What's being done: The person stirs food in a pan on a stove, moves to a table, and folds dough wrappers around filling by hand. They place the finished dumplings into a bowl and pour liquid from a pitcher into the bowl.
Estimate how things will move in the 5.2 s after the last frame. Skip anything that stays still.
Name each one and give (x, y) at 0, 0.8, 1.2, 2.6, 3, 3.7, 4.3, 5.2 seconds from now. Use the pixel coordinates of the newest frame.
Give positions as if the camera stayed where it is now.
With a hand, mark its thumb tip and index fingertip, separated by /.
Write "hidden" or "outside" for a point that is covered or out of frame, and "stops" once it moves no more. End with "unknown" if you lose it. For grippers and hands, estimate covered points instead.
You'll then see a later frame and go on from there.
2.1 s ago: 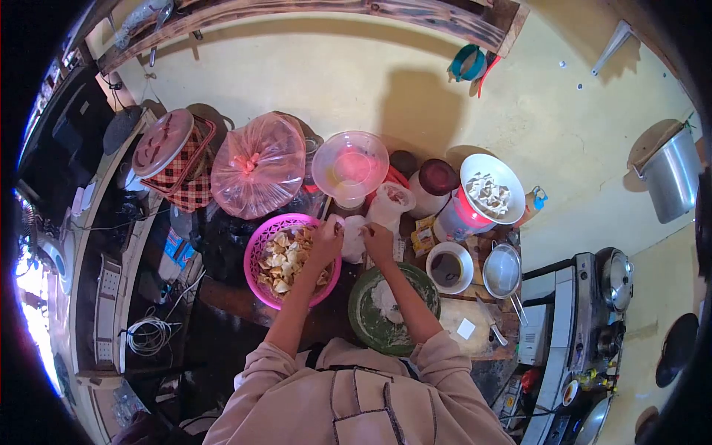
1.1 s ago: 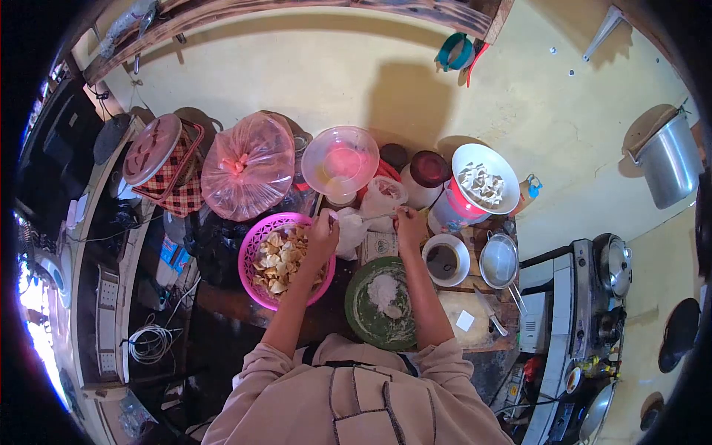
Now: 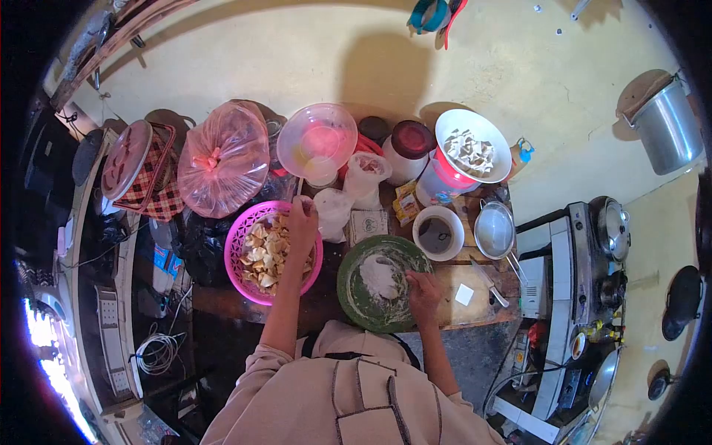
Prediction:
metal spoon: (396, 267) (347, 210) (368, 202) (419, 302) stops
white bowl of dumplings: (473, 147) (473, 147) (473, 147) (473, 147) (473, 147) (476, 147) (493, 267) (465, 296)
left hand: (313, 207)/(310, 203) (312, 213)/(309, 209) (314, 211)/(311, 205) (307, 267)/(311, 266) (337, 283)/(338, 280) (374, 245)/(378, 244) (344, 263)/(350, 262) (316, 310)/(316, 313)
right hand: (413, 277)/(412, 276) (348, 207)/(351, 205) (382, 194)/(379, 195) (355, 208)/(352, 200) (411, 237)/(413, 228) (503, 162)/(495, 166) (519, 282)/(514, 274) (506, 241)/(514, 227)

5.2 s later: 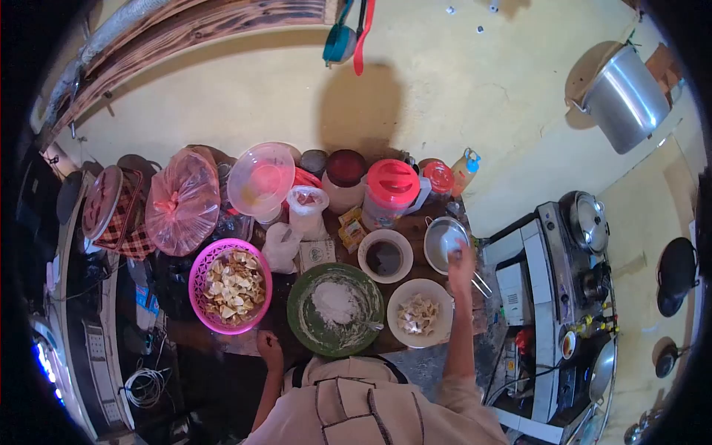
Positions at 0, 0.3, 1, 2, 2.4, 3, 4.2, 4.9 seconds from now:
clear pitcher with red lid: (389, 194) (391, 193) (394, 189) (410, 259) (403, 269) (395, 275) stops
left hand: (272, 338)/(271, 340) (262, 349)/(263, 352) (268, 355)/(272, 358) (271, 340)/(273, 343) (266, 339)/(270, 342) (262, 337)/(266, 342) (263, 337)/(265, 337) (264, 332)/(264, 334)
right hand: (451, 255)/(458, 240) (423, 188)/(423, 180) (427, 187)/(425, 176) (449, 249)/(448, 243) (442, 258)/(440, 252) (433, 260)/(432, 254) (433, 256)/(429, 250) (437, 256)/(430, 247)

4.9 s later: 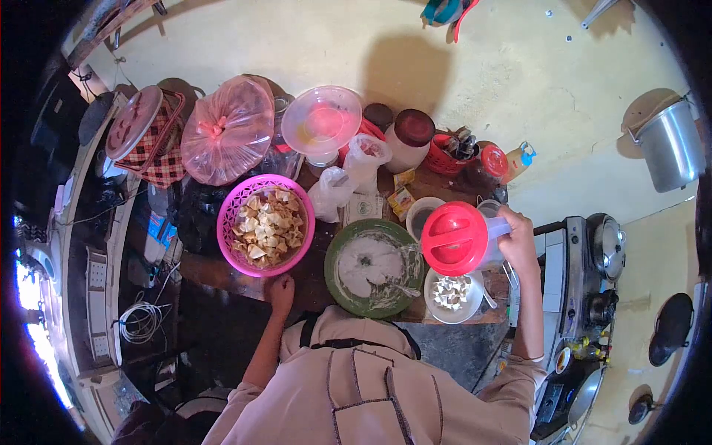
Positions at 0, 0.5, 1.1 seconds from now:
clear pitcher with red lid: (461, 238) (464, 238) (491, 205)
right hand: (503, 232)/(500, 221) (506, 230)/(504, 221) (528, 203)/(535, 199)

